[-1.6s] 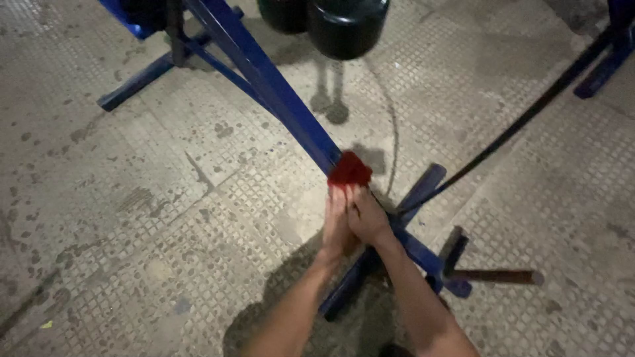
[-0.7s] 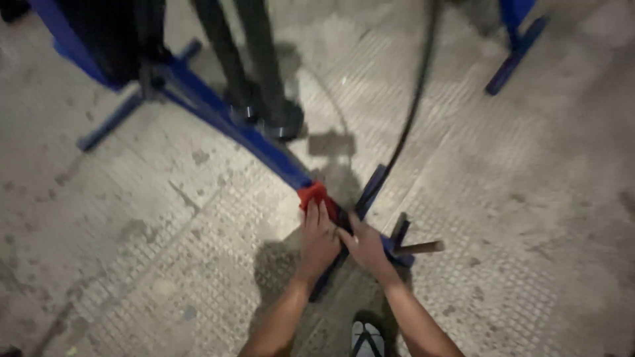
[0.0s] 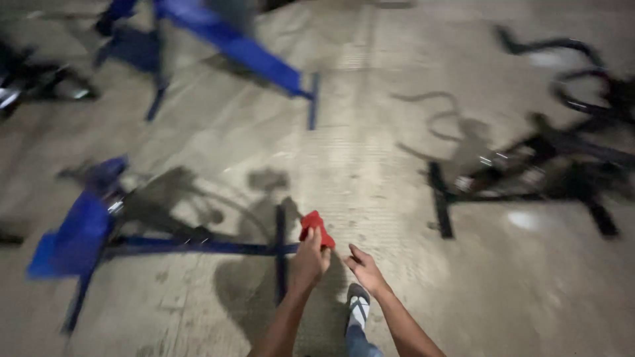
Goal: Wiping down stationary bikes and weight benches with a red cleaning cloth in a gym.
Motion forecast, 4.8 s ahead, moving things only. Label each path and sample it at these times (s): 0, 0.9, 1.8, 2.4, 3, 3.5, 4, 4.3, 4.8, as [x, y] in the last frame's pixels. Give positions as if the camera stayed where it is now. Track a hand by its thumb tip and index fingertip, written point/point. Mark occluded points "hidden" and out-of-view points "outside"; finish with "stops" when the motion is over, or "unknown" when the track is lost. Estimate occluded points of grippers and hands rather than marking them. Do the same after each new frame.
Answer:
red cleaning cloth: [315, 227] [550, 168] [596, 138] outside [621, 133] [606, 156] [597, 168] [580, 151] [583, 146]
left hand: [328, 250]/[316, 226] [558, 190]/[564, 159] [585, 154]/[599, 117] outside/[625, 135] outside/[623, 119] outside/[628, 142] [613, 136]/[590, 151] [599, 153]/[571, 146] [603, 150]/[583, 156]
right hand: [345, 257]/[349, 243] [551, 193]/[555, 183] [606, 149]/[596, 150] outside [618, 127]/[603, 138] [575, 143]/[566, 150] [568, 146]/[562, 150] [569, 148]/[565, 155] outside/[621, 117]

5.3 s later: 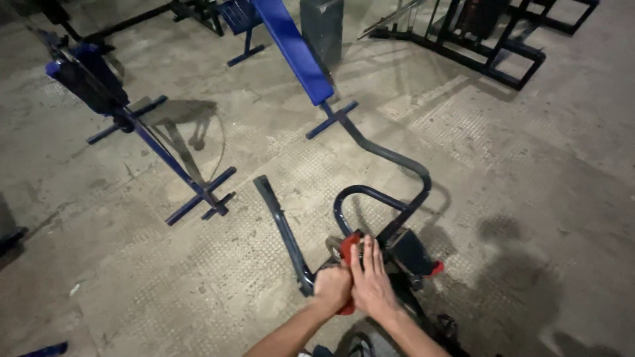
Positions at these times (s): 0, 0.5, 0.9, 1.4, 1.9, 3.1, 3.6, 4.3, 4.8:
red cleaning cloth: [348, 256] [343, 306] [344, 297] [348, 296] [351, 302] [355, 304] [324, 298] [349, 245] [391, 230]
left hand: [344, 275]/[342, 267] [338, 281]/[337, 276] [335, 278]/[332, 272] [338, 275]/[332, 269] [342, 272]/[339, 269] [346, 279]/[342, 271] [349, 273]/[347, 268] [362, 259]/[357, 238] [418, 253]/[403, 231]
right hand: [356, 281]/[355, 243] [350, 272]/[345, 264] [348, 275]/[345, 265] [347, 272]/[346, 266] [354, 273]/[355, 269] [352, 271]/[352, 267] [354, 271]/[356, 262] [381, 260]/[367, 242] [424, 234]/[416, 221]

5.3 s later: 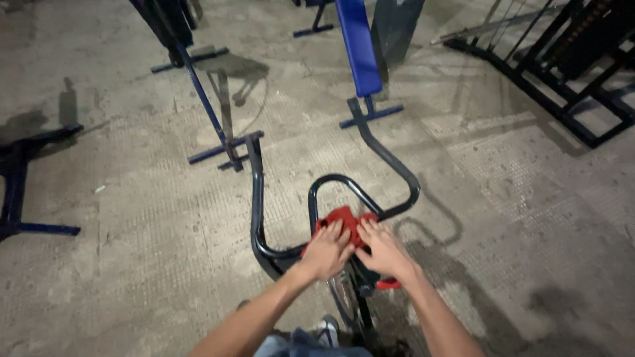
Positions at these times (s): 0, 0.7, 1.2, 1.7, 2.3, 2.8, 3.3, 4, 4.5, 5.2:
red cleaning cloth: [343, 222] [345, 223] [346, 220] [348, 220] [358, 223] [346, 225] [348, 233] [340, 235] [328, 238] [327, 233]
left hand: [351, 248]/[348, 229] [350, 242]/[346, 238] [353, 239]/[355, 232] [359, 239]/[358, 235] [365, 246]/[362, 236] [354, 253]/[352, 240] [358, 258]/[354, 240] [345, 250]/[339, 250] [318, 259]/[312, 236] [325, 236]/[318, 242]
right hand: [359, 250]/[361, 225] [352, 245]/[357, 234] [356, 240]/[360, 235] [364, 248]/[360, 228] [364, 254]/[366, 226] [364, 257]/[366, 229] [363, 267]/[367, 236] [350, 255]/[351, 238] [332, 278]/[337, 245] [324, 257]/[335, 242]

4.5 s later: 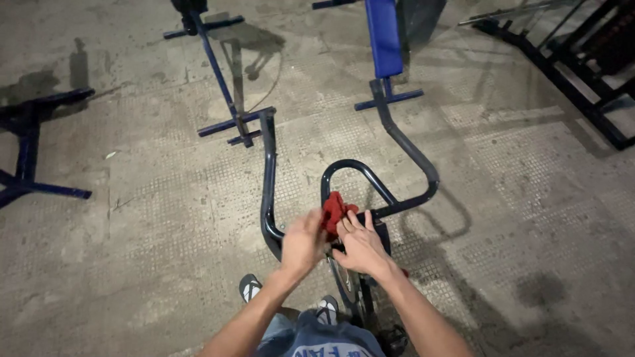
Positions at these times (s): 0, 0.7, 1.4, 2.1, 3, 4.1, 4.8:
red cleaning cloth: [334, 213] [333, 210] [327, 219] [325, 210] [332, 192] [398, 243] [370, 202]
left hand: [323, 233]/[319, 210] [331, 212]/[324, 218] [314, 211]/[302, 212] [317, 217]/[306, 207] [330, 194]/[328, 193] [394, 237]/[396, 237] [361, 206]/[361, 193]
right hand: [336, 252]/[342, 221] [329, 232]/[341, 219] [330, 229]/[337, 228] [327, 222]/[344, 227] [332, 203]/[326, 208] [381, 236]/[369, 227] [363, 208]/[354, 207]

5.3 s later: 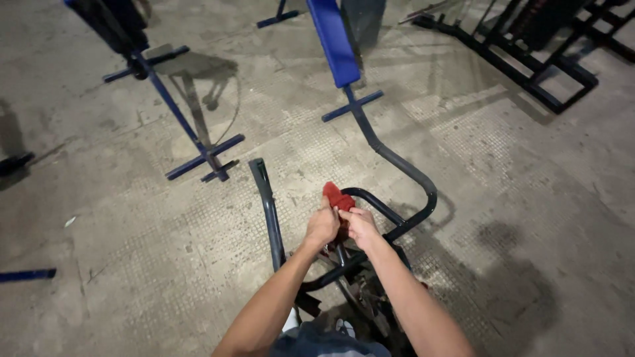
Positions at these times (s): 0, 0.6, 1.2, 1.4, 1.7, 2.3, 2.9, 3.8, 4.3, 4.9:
red cleaning cloth: [339, 202] [318, 213] [321, 230] [317, 229] [318, 231] [322, 234] [362, 245] [362, 220] [315, 205] [250, 184]
left hand: [336, 207]/[325, 199] [318, 234]/[311, 234] [329, 264]/[306, 242] [320, 258]/[303, 240] [327, 262]/[308, 245] [323, 261]/[313, 246] [367, 274]/[355, 250] [365, 234]/[354, 223] [307, 216]/[299, 200] [234, 199]/[236, 176]
right hand: [341, 211]/[343, 212] [318, 226]/[318, 223] [323, 243]/[325, 242] [325, 245]/[327, 244] [324, 247]/[326, 246] [329, 246]/[332, 245] [376, 266]/[381, 267] [368, 231]/[369, 233] [318, 216]/[323, 219] [253, 196]/[257, 204]

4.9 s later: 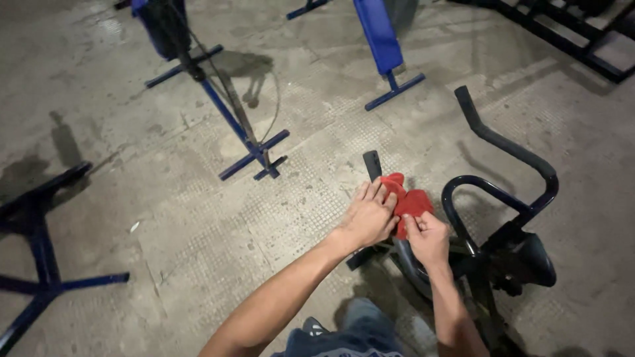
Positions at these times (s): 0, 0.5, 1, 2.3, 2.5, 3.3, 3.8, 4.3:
red cleaning cloth: [406, 203] [428, 152] [426, 110] [497, 122] [486, 138] [530, 181] [544, 226] [499, 231]
left hand: [395, 222]/[391, 195] [412, 157]/[417, 139] [411, 103]/[429, 81] [512, 116]/[516, 122] [508, 141]/[496, 151] [523, 190]/[525, 202] [532, 227]/[548, 250] [497, 226]/[499, 254]
right hand: [406, 216]/[409, 224] [430, 165]/[435, 177] [428, 125]/[428, 134] [509, 117]/[507, 127] [518, 124]/[515, 134] [549, 171]/[545, 181] [544, 204]/[533, 210] [512, 216]/[496, 216]

